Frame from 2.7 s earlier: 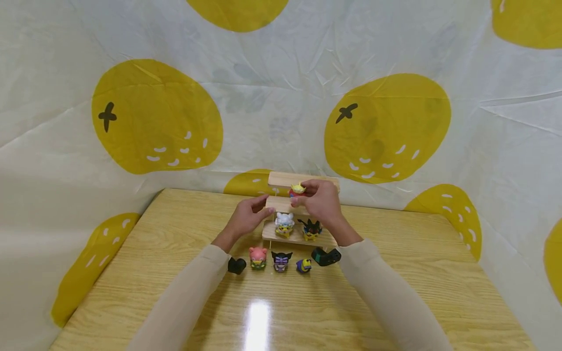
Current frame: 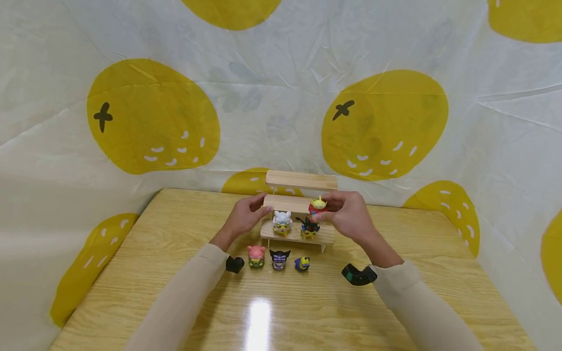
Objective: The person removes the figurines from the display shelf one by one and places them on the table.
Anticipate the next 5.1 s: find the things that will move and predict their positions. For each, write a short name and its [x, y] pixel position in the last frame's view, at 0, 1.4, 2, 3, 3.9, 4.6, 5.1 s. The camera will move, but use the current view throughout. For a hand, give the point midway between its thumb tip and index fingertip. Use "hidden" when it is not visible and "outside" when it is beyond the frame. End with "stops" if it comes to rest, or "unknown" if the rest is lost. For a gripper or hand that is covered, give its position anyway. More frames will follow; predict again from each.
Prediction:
red-suited alien figurine with yellow-green head: [318, 207] [327, 225] [327, 228] [328, 237] [329, 239] [329, 242] [328, 245]
right hand: [321, 208] [330, 225] [330, 230] [331, 239] [331, 242] [332, 245] [331, 248]

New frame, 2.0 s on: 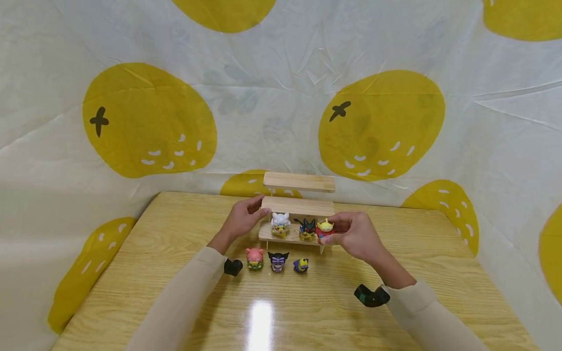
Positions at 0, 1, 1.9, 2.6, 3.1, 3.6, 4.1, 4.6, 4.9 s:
red-suited alien figurine with yellow-green head: [325, 229] [326, 238] [327, 240] [327, 243] [326, 246] [324, 250] [323, 254] stops
right hand: [328, 231] [329, 240] [329, 243] [330, 246] [330, 249] [328, 253] [326, 256] stops

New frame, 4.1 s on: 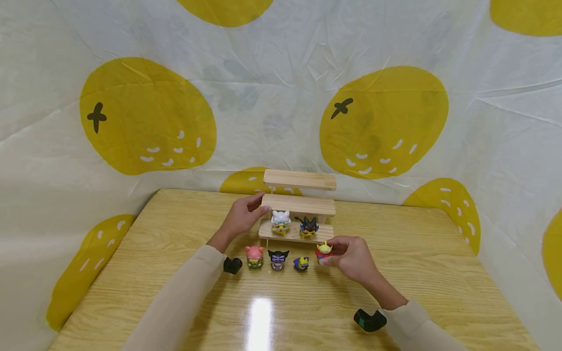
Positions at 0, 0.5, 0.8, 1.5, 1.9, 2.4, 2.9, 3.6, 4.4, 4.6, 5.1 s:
right hand: [327, 255] [326, 256] [326, 257] [326, 259] [326, 259] [325, 260] [325, 262] [328, 260] [328, 237] [324, 233] [313, 226]

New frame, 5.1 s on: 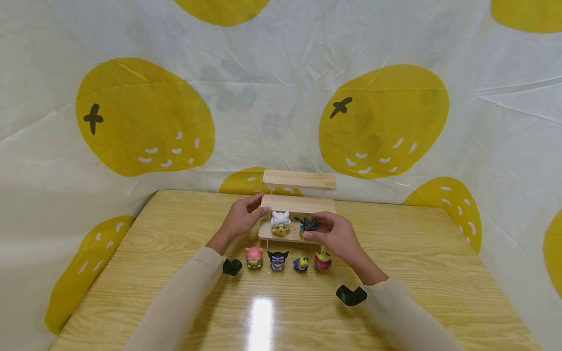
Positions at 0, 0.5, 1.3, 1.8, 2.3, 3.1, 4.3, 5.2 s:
black and blue hooded Pikachu figurine: [308, 227] [309, 227] [311, 227] [317, 227] [324, 228] [338, 231] [352, 241] [357, 247]
right hand: [313, 227] [311, 230] [314, 229] [320, 229] [327, 229] [341, 232] [355, 243] [360, 250]

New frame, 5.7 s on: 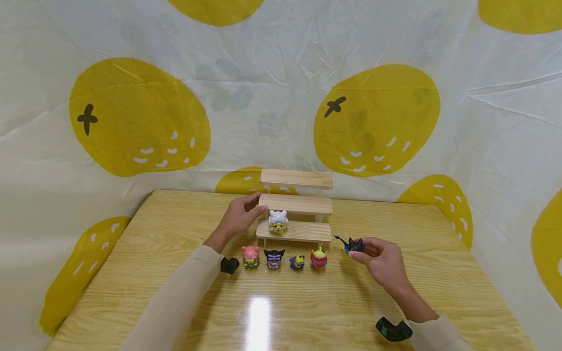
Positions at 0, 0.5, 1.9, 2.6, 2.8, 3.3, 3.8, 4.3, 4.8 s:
black and blue hooded Pikachu figurine: [354, 248] [353, 251] [343, 256] stops
right hand: [357, 250] [355, 253] [348, 256] [346, 256] [346, 256] [348, 252] [351, 235] [335, 232] [318, 230]

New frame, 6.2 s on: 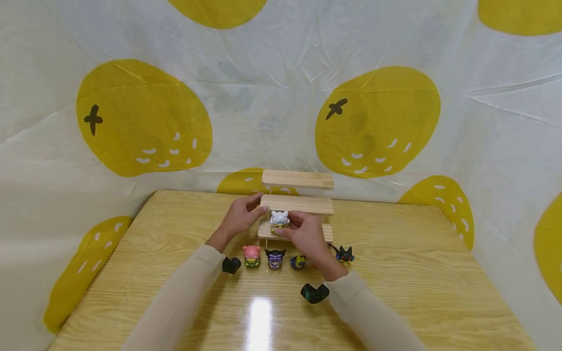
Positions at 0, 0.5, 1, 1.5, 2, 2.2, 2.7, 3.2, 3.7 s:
white hooded Pikachu figurine: [279, 221] [279, 220] [283, 222] [289, 222] [298, 222] [301, 222] [311, 222] [318, 223] [325, 224]
right hand: [284, 222] [280, 222] [284, 224] [291, 223] [300, 224] [303, 224] [314, 224] [323, 224] [329, 225]

